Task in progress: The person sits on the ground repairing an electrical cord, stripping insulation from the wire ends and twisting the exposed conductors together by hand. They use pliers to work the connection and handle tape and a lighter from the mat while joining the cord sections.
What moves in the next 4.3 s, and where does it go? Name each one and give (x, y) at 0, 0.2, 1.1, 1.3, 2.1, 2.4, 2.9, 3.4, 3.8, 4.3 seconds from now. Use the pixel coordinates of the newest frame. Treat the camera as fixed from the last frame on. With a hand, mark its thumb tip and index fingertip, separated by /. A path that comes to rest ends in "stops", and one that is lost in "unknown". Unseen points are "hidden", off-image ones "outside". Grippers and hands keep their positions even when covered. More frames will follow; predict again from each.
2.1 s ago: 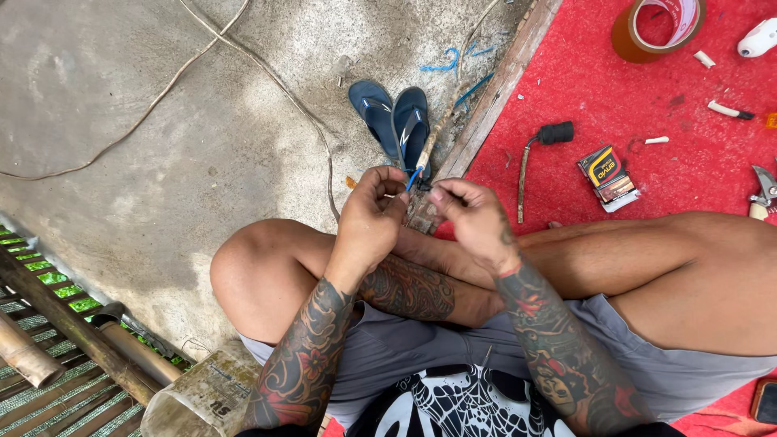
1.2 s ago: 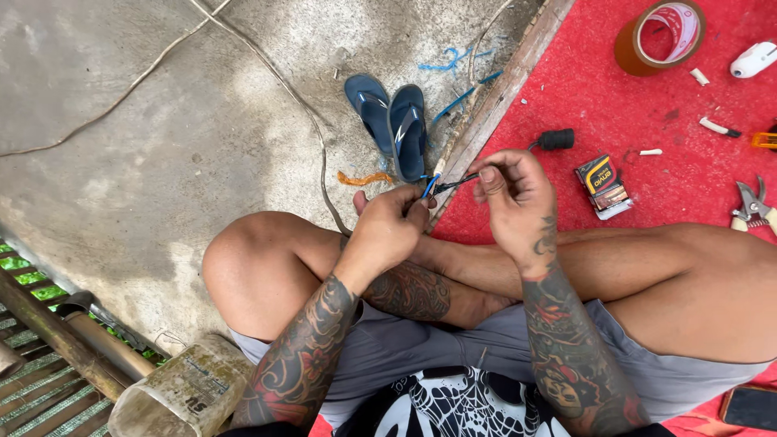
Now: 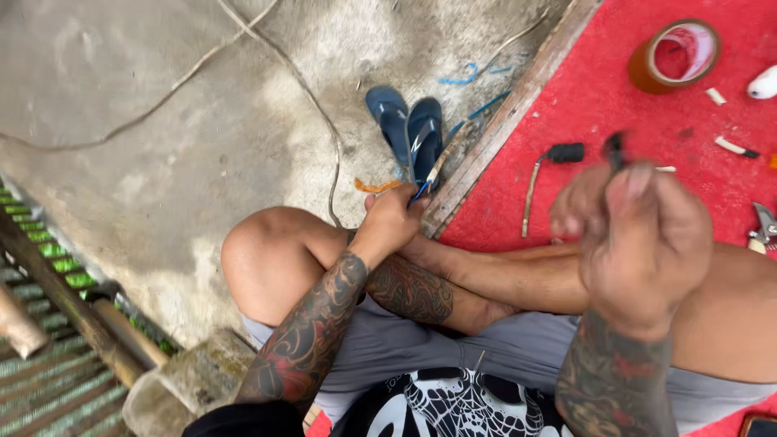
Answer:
white electrical cord with blue inner wires: (420, 191) (431, 190) (415, 209) (417, 215) (389, 227) (384, 224) (428, 217) (433, 213) (466, 227) (476, 236)
strip of black electrical tape: (616, 152) (538, 172) hidden hidden (440, 208) stops
left hand: (430, 197)/(421, 193) (427, 204)/(435, 201) (408, 220)/(412, 235) (406, 226)/(409, 229) (376, 233)/(391, 242) (373, 231)/(387, 241) (416, 230)/(419, 244) (424, 228)/(427, 240) (454, 240)/(456, 244) (460, 250)/(463, 247)
right hand: (590, 186)/(570, 211) (528, 183)/(528, 166) (434, 234)/(417, 209) (430, 229)/(425, 216) (410, 249)/(400, 227) (406, 238)/(395, 225) (455, 221)/(461, 190) (457, 228)/(460, 195) (479, 240)/(483, 232) (482, 244)/(483, 249)

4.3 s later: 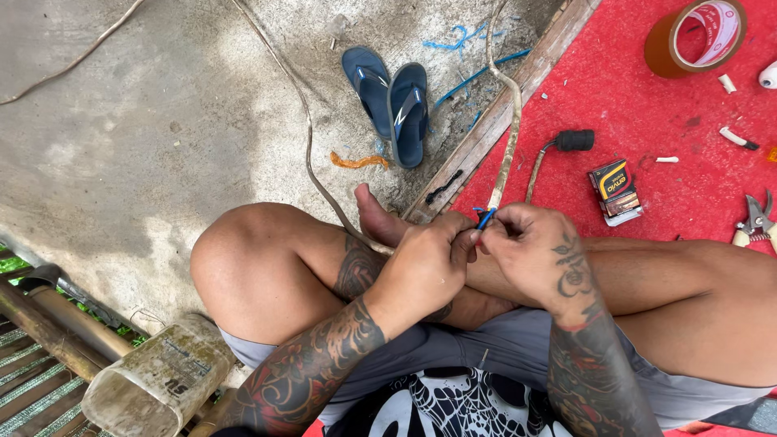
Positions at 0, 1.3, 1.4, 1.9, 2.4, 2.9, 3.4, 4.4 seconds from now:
white electrical cord with blue inner wires: (486, 218) (491, 223) (491, 222) (483, 211) (482, 216) (476, 213) (466, 211) (460, 212)
left hand: (472, 234)/(474, 231) (473, 237)/(479, 234) (475, 234)/(478, 230) (472, 222)/(473, 218) (471, 227)/(472, 222) (466, 224)/(467, 223) (462, 228)/(464, 225) (450, 222)/(447, 233)
right hand: (490, 227)/(489, 231) (493, 231)/(523, 211) (492, 233)/(516, 218) (492, 241)/(501, 218) (489, 226)/(497, 222) (486, 223)/(481, 218) (472, 221)/(462, 221) (461, 218)/(452, 213)

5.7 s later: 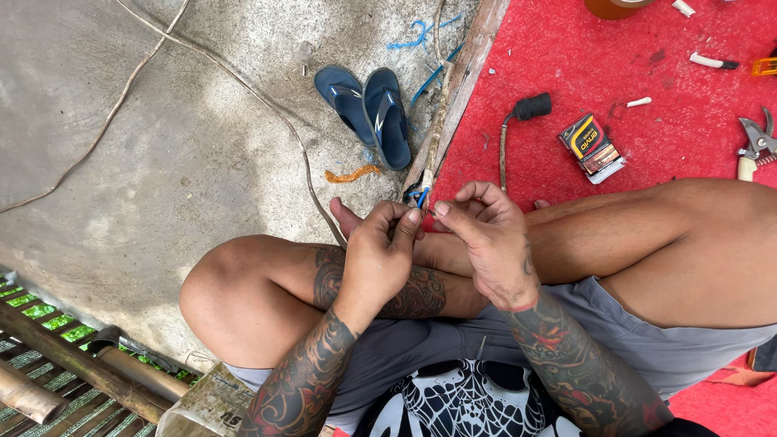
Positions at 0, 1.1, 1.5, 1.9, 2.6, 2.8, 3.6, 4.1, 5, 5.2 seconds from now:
white electrical cord with blue inner wires: (421, 200) (422, 202) (435, 210) (419, 202) (431, 201) (433, 201) (424, 206) (390, 211) (397, 218) (401, 218)
left hand: (418, 210)/(416, 219) (427, 230)/(415, 225) (435, 236)/(425, 228) (418, 231)/(405, 218) (417, 231)/(412, 216) (431, 238)/(421, 219) (417, 242)/(412, 230) (390, 241)/(384, 234) (389, 231)/(399, 216) (393, 218)/(410, 217)
right hand: (446, 207)/(456, 197) (438, 207)/(446, 198) (429, 197)/(431, 186) (433, 226)/(431, 213) (451, 225)/(462, 245) (455, 218)/(464, 239) (441, 236)/(438, 234) (413, 240)/(403, 224) (420, 237)/(413, 200) (432, 238)/(434, 205)

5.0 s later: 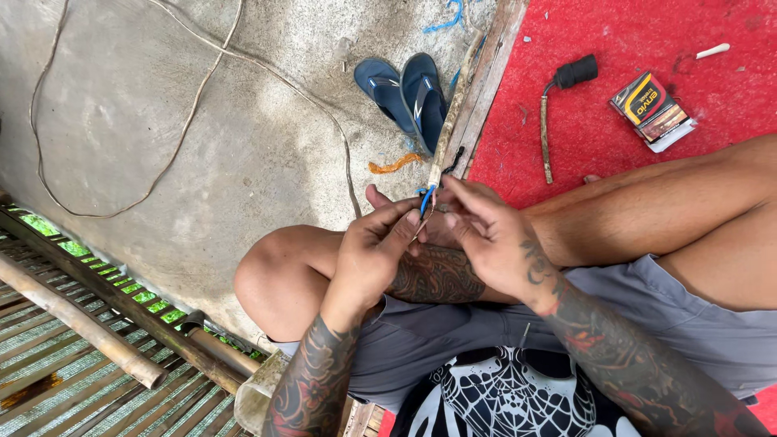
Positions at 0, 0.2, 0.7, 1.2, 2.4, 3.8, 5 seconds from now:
white electrical cord with blue inner wires: (427, 202) (431, 201) (446, 197) (447, 191) (452, 195) (458, 190) (447, 203)
left hand: (418, 214)/(429, 199) (422, 202)/(441, 200) (435, 200)/(445, 195) (439, 195)/(450, 190) (444, 197)/(451, 195) (451, 200)/(454, 198) (438, 209)/(445, 211)
right hand: (451, 220)/(442, 183) (464, 219)/(466, 186) (465, 212)/(475, 186) (471, 211)/(475, 192) (461, 207)/(480, 180) (455, 222)/(482, 209) (457, 219)/(448, 211)

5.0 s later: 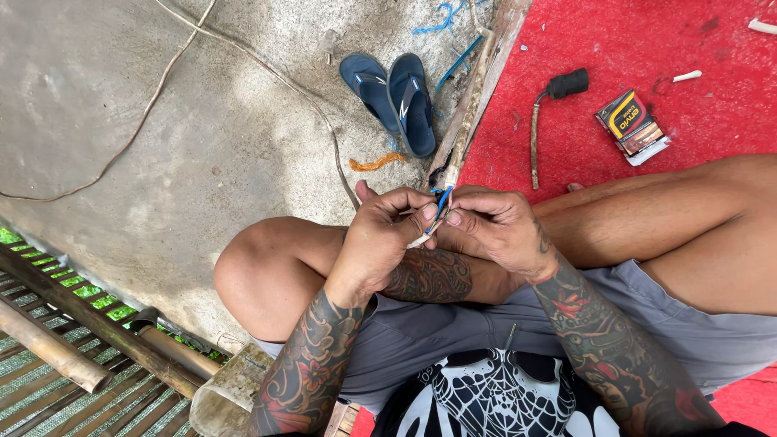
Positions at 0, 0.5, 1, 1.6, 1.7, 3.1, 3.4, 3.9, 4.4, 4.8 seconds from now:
white electrical cord with blue inner wires: (443, 203) (445, 208) (444, 203) (455, 200) (433, 188) (437, 192) (436, 199) stops
left hand: (435, 208)/(440, 211) (436, 212)/(440, 215) (436, 209)/(440, 211) (444, 210)/(445, 204) (424, 195)/(427, 191) (427, 194)/(434, 191) (428, 194)/(440, 203) (435, 193)/(443, 201) (438, 192)/(442, 207) (440, 189)/(445, 200)

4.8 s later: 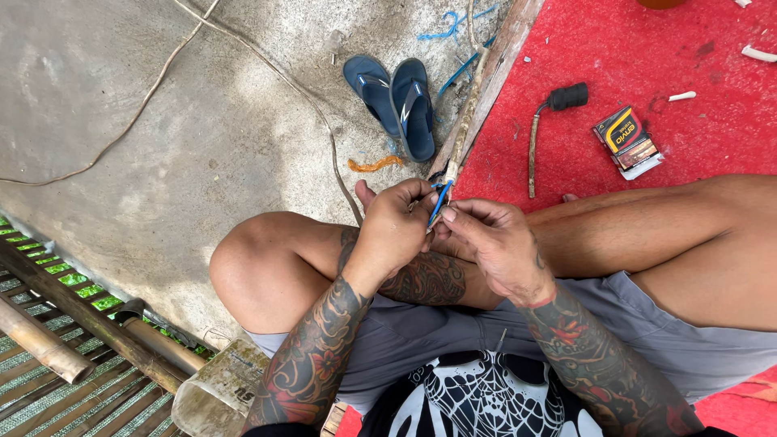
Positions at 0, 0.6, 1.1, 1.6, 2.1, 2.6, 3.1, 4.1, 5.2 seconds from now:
white electrical cord with blue inner wires: (439, 203) (445, 203) (459, 203) (455, 201) (447, 199) (449, 202) (447, 202) (442, 194) (448, 203)
left hand: (440, 193)/(444, 204) (443, 197)/(447, 206) (442, 189)/(453, 189) (446, 197)/(452, 190) (437, 196)/(445, 178) (443, 194)/(456, 207) (441, 192)/(454, 207) (434, 193)/(437, 193) (443, 197)/(448, 198)
right hand: (455, 215)/(443, 214) (458, 215)/(448, 213) (466, 211)/(460, 213) (462, 208)/(450, 191) (470, 212)/(442, 206) (467, 211)/(446, 217) (461, 207)/(438, 216) (472, 209)/(454, 208) (459, 206)/(453, 208)

